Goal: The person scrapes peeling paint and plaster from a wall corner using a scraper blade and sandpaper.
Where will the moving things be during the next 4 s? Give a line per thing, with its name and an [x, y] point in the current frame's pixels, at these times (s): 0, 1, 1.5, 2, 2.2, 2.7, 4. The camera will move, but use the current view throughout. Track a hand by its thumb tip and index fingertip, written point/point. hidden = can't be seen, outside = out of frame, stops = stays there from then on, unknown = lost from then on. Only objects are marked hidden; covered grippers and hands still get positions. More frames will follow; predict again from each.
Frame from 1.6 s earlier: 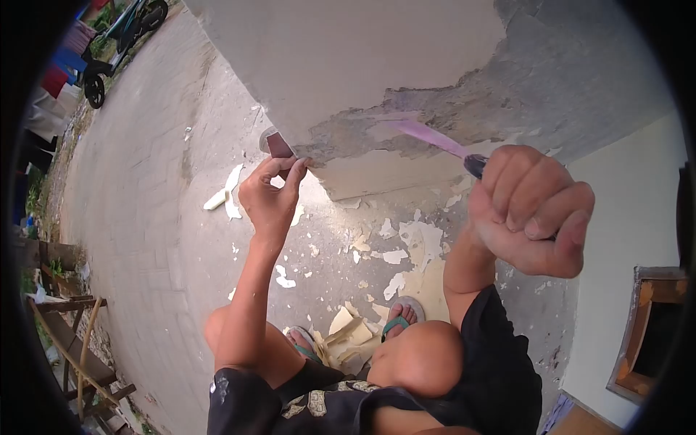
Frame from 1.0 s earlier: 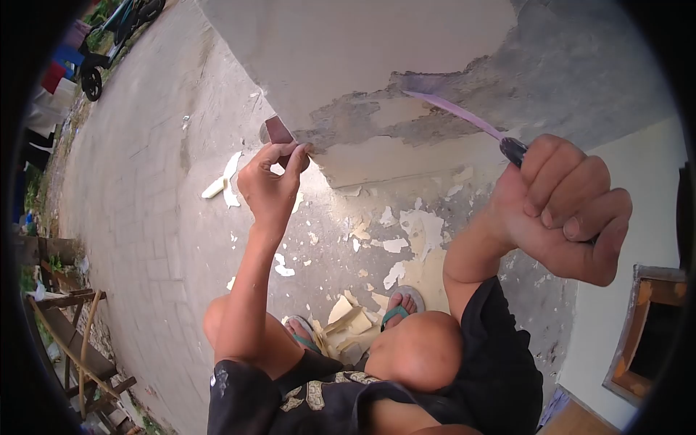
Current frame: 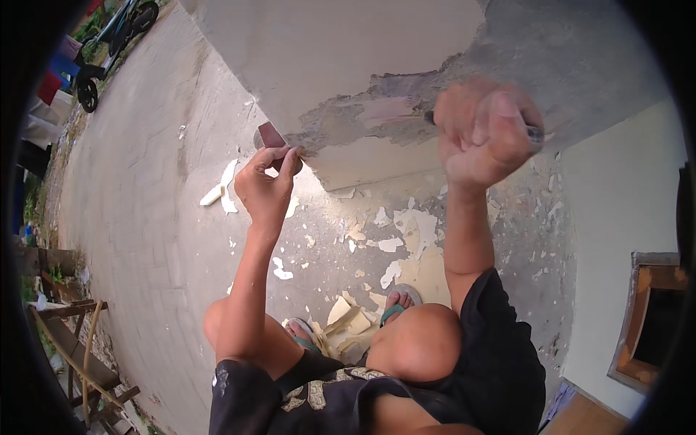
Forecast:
pink-stained scraper with dark handle: [411, 112] [448, 111] [338, 134] [286, 134] [277, 139] [288, 133] [274, 153]
right hand: [494, 116]/[477, 154] [600, 196]/[560, 213] [445, 267]/[434, 233] [361, 190]/[391, 219] [321, 147]/[363, 183] [347, 198]/[389, 215] [325, 151]/[367, 185]

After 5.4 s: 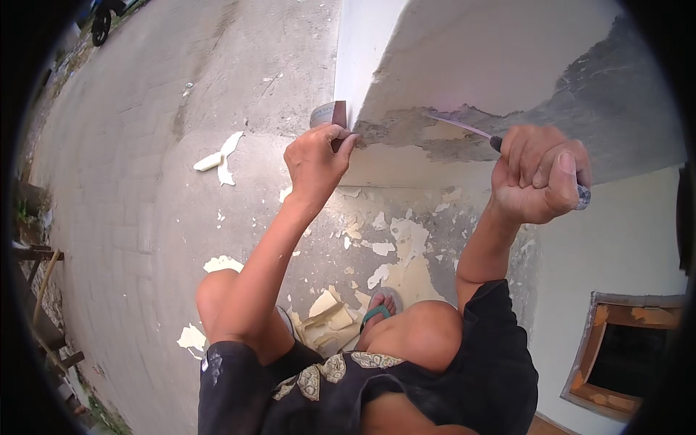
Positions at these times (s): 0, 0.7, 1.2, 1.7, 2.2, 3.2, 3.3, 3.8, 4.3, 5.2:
pink-stained scraper with dark handle: [476, 132] [474, 139] [461, 127] [467, 134] [467, 127] [439, 126] [457, 126] [470, 127] [420, 125] [443, 205]
right hand: [560, 152]/[542, 178] [533, 179]/[515, 196] [540, 193]/[520, 206] [553, 175]/[528, 198] [564, 185]/[539, 202] [531, 161]/[513, 182] [568, 181]/[544, 196] [586, 210]/[556, 213] [494, 112]/[491, 153] [417, 195]/[427, 212]

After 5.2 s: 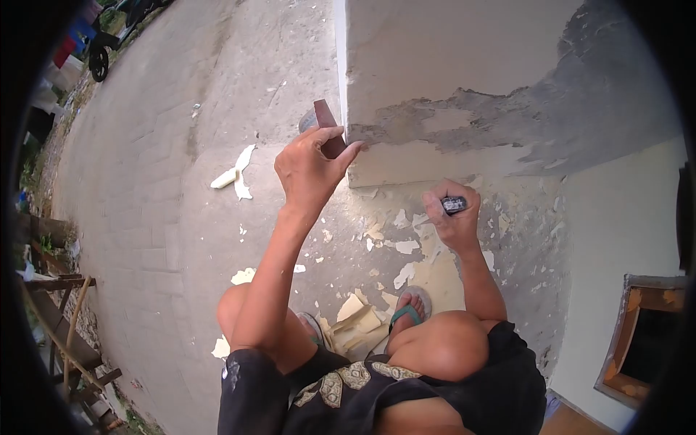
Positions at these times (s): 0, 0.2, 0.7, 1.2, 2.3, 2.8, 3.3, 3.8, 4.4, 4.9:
pink-stained scraper with dark handle: [452, 203] [460, 202] [497, 200] [553, 211] [487, 176] [492, 153] [471, 180] [450, 164] [472, 169] [460, 153]
curled brown sandpaper piece: [324, 122] [315, 100] [290, 76] [306, 220] [303, 175] [313, 178] [304, 174] [318, 183] [318, 181] [320, 193]
left hand: [358, 148]/[339, 136] [379, 148]/[335, 106] [314, 84]/[294, 73] [316, 241]/[311, 241] [318, 185]/[306, 177] [321, 187]/[314, 177] [317, 187]/[307, 172] [330, 201]/[322, 185] [331, 201]/[325, 183] [334, 215]/[329, 194]
right hand: [422, 195]/[436, 212] [429, 193]/[443, 210] [476, 188]/[476, 204] [610, 254]/[581, 243] [493, 189]/[493, 190] [496, 164]/[499, 167] [470, 196]/[490, 169] [441, 181]/[455, 156] [483, 186]/[478, 170] [480, 164]/[470, 150]

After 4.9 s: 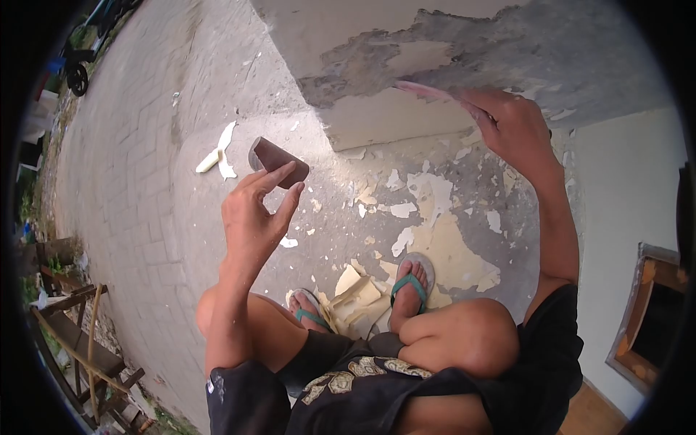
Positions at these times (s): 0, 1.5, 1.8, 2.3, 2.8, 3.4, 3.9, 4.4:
pink-stained scraper with dark handle: [446, 96] [443, 88] [449, 93] [428, 104] [432, 96] [423, 92] [423, 94] [429, 94]
left hand: [297, 185]/[290, 162] [294, 200]/[286, 176] [294, 201]/[288, 176] stops
right hand: [473, 108]/[458, 92] [491, 110]/[454, 81] [490, 115]/[459, 90] [482, 125]/[451, 97] [476, 121]/[451, 93] [470, 117]/[447, 91] stops

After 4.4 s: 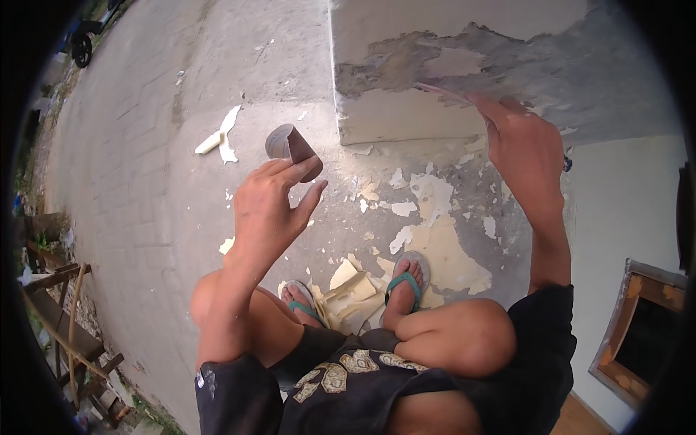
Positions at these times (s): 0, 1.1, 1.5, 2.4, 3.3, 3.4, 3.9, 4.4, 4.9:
pink-stained scraper with dark handle: [457, 97] [444, 97] [449, 94] [457, 87] [364, 210] [364, 218] [435, 141] [428, 121] [427, 122]
curled brown sandpaper piece: [294, 150] [299, 151] [295, 153] [290, 153] [332, 181] [324, 184] [302, 151] [308, 144] [308, 146]
left hand: [319, 185]/[314, 159] [322, 187]/[319, 162] [318, 192]/[313, 166] [314, 192]/[310, 167] [337, 214]/[336, 208] [327, 215]/[329, 211] [313, 156]/[304, 151] [319, 155]/[311, 145] [318, 162]/[311, 150]
right hand: [490, 119]/[472, 98] [483, 114]/[460, 92] [496, 120]/[466, 94] [501, 116]/[470, 94] [396, 212]/[382, 198] [389, 226]/[365, 201] [432, 176]/[442, 149] [421, 156]/[431, 128] [421, 163]/[431, 135]

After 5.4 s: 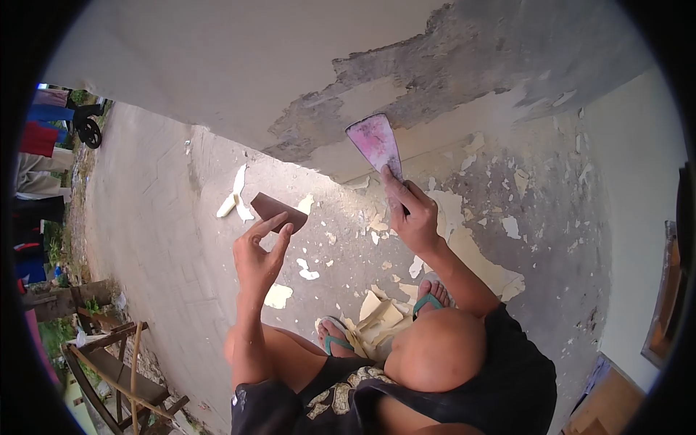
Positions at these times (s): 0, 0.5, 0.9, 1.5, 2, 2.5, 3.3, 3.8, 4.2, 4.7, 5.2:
pink-stained scraper with dark handle: [383, 154] [384, 119] [370, 152] [372, 159] [378, 142] [403, 149] [405, 140] [408, 140] [415, 135] [425, 130] [456, 107]
curled brown sandpaper piece: [278, 211] [277, 210] [278, 214] [279, 211] [280, 212] [284, 208] [298, 202] [288, 204] [293, 204] [294, 203] [287, 212]
left hand: [291, 226]/[284, 214] [291, 223]/[282, 211] [293, 228]/[285, 215] [295, 230]/[287, 217] [294, 224]/[287, 212] [299, 225]/[295, 213] [311, 218]/[304, 207] [308, 220]/[301, 208] [308, 222]/[303, 213] [309, 220]/[305, 210] [306, 231]/[300, 218]
right hand: [391, 196]/[385, 170] [381, 163]/[378, 130] [375, 191]/[370, 164] [377, 199]/[373, 173] [385, 181]/[381, 151] [411, 187]/[406, 161] [412, 176]/[408, 148] [414, 173]/[409, 149] [422, 174]/[417, 146] [438, 164]/[429, 136] [482, 130]/[478, 93]

